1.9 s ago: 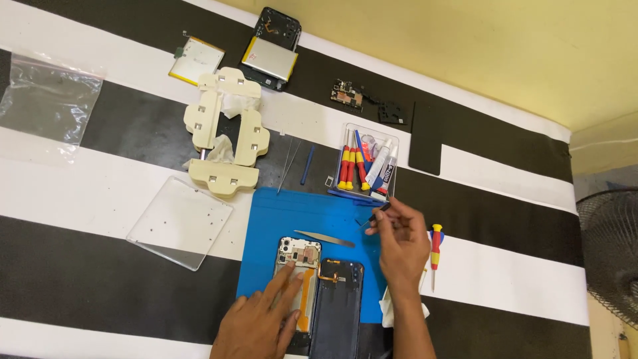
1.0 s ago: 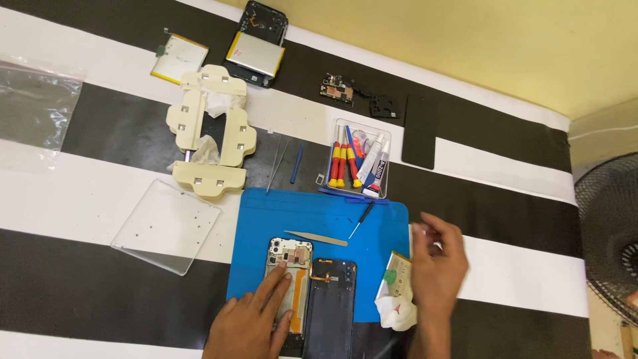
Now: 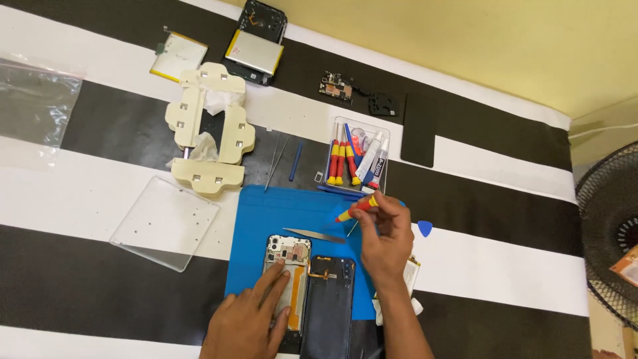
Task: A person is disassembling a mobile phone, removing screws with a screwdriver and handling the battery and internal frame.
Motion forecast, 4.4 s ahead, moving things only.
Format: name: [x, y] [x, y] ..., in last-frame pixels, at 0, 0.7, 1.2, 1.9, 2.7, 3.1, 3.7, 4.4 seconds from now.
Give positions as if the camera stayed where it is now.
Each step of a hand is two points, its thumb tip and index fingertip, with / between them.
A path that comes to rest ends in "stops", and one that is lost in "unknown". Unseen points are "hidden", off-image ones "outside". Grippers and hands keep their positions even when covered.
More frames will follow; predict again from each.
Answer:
red and yellow screwdriver: [357, 209] [364, 211] [372, 258] [372, 268] [372, 268] [373, 269] [368, 284] [365, 268]
left hand: [291, 313]/[286, 276] [292, 313]/[286, 275] [304, 291]/[311, 280] [308, 286]/[314, 287] [313, 290]/[317, 291] [316, 291]/[317, 293] [313, 294]/[315, 288] [288, 282]/[291, 261]
right hand: [358, 213]/[374, 196] [369, 215]/[389, 201] [387, 253]/[412, 238] [387, 263]/[414, 246] [387, 264]/[414, 247] [387, 265]/[414, 248] [381, 284]/[415, 273] [377, 270]/[408, 259]

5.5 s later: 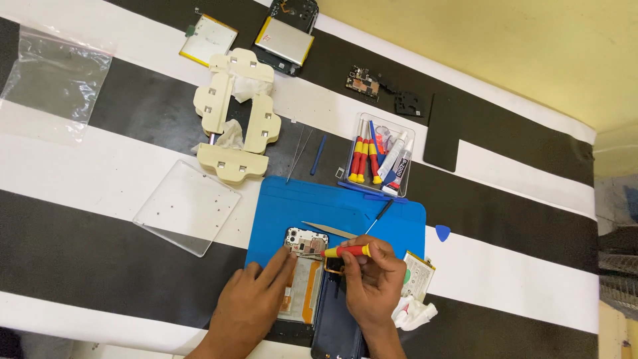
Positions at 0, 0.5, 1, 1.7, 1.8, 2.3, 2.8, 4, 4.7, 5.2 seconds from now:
red and yellow screwdriver: [342, 251] [340, 251] [337, 252] [316, 251] [314, 251] [325, 250] [320, 258] [323, 247] [314, 257] [319, 249]
right hand: [347, 258]/[371, 243] [346, 258]/[368, 244] [343, 259]/[365, 244] [318, 259]/[313, 246] [328, 253]/[316, 247] [320, 259]/[329, 245] [325, 260]/[323, 261] [332, 250]/[329, 247] [317, 259]/[311, 260] [328, 251]/[321, 251]

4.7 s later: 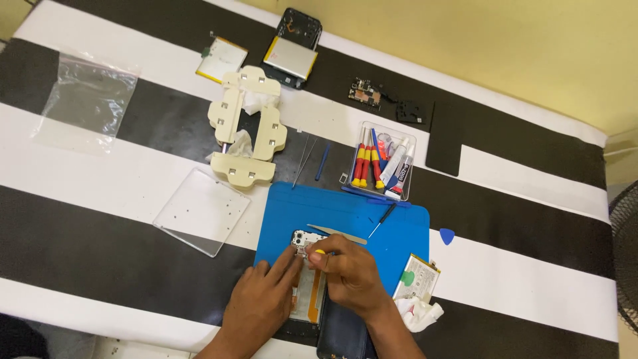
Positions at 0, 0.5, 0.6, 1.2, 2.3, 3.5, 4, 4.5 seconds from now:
red and yellow screwdriver: [315, 255] [320, 248] [318, 250] [397, 213] [419, 235] [411, 253] [409, 257] [406, 261]
left hand: [286, 286]/[301, 254] [287, 288]/[300, 255] [286, 286]/[301, 256] [290, 286]/[300, 257] [344, 255]/[351, 245] [352, 259]/[356, 260] [350, 258]/[351, 266] [348, 257]/[350, 266]
right hand: [319, 258]/[311, 257] [329, 250]/[321, 249] [328, 250]/[321, 248] [403, 216]/[420, 215] [429, 237]/[460, 232] [422, 255]/[455, 251] [420, 260]/[453, 253] [419, 267]/[452, 264]

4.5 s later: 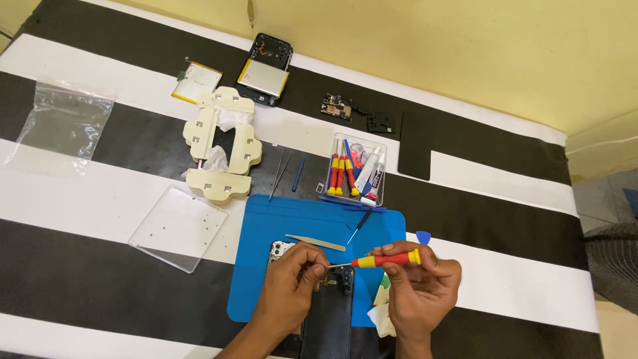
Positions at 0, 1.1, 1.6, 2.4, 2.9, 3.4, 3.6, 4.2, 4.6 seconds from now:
red and yellow screwdriver: [377, 261] [364, 262] [341, 259] [341, 258] [341, 258] [337, 262] [333, 267] [331, 268] [319, 266]
left hand: [324, 263]/[326, 271] [281, 264]/[294, 251] [288, 283]/[302, 269] [283, 277]/[299, 269] stops
right hand: [390, 266]/[420, 259] [374, 264]/[398, 259] [351, 262]/[369, 253] [351, 259]/[369, 253] [351, 260]/[368, 255] [347, 268]/[362, 260] [342, 277]/[355, 260] [338, 277]/[350, 261] [332, 277]/[331, 260]

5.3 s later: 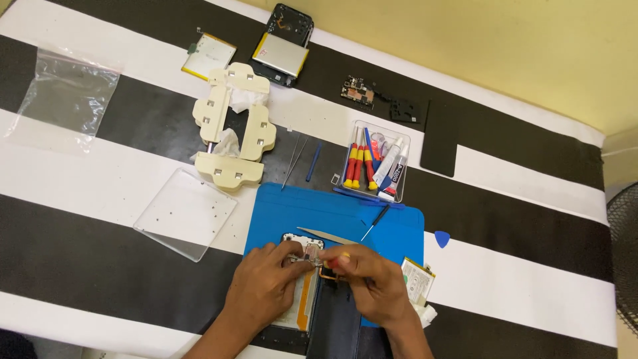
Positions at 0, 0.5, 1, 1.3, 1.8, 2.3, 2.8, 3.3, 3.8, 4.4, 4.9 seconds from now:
red and yellow screwdriver: [334, 262] [337, 260] [329, 260] [331, 261] [333, 262] [333, 262] [332, 259] [332, 249] [336, 254] [331, 262] [412, 257]
right hand: [342, 267]/[340, 259] [341, 266]/[351, 252] [333, 267]/[334, 250] [326, 272]/[336, 254] [332, 271]/[340, 258] [341, 265]/[333, 256] [342, 257]/[338, 252] [340, 254]/[332, 245] [348, 257]/[341, 253] [347, 261]/[336, 256] [421, 252]/[446, 250]

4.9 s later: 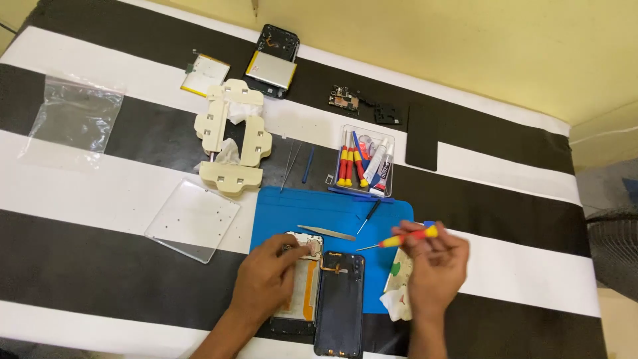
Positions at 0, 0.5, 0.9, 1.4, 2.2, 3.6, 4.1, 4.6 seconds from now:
red and yellow screwdriver: [403, 239] [402, 234] [397, 234] [397, 234] [395, 234] [392, 227] stops
left hand: [294, 260]/[307, 248] [272, 243]/[290, 228] [270, 242]/[286, 228] [271, 243]/[288, 230] [276, 243]/[291, 230] [285, 243]/[295, 231] [284, 243]/[294, 230] [274, 240]/[288, 226]
right hand: [410, 235]/[432, 230] [408, 230]/[423, 221] [410, 223]/[418, 216] [412, 223]/[418, 215] [406, 226]/[413, 214] unknown

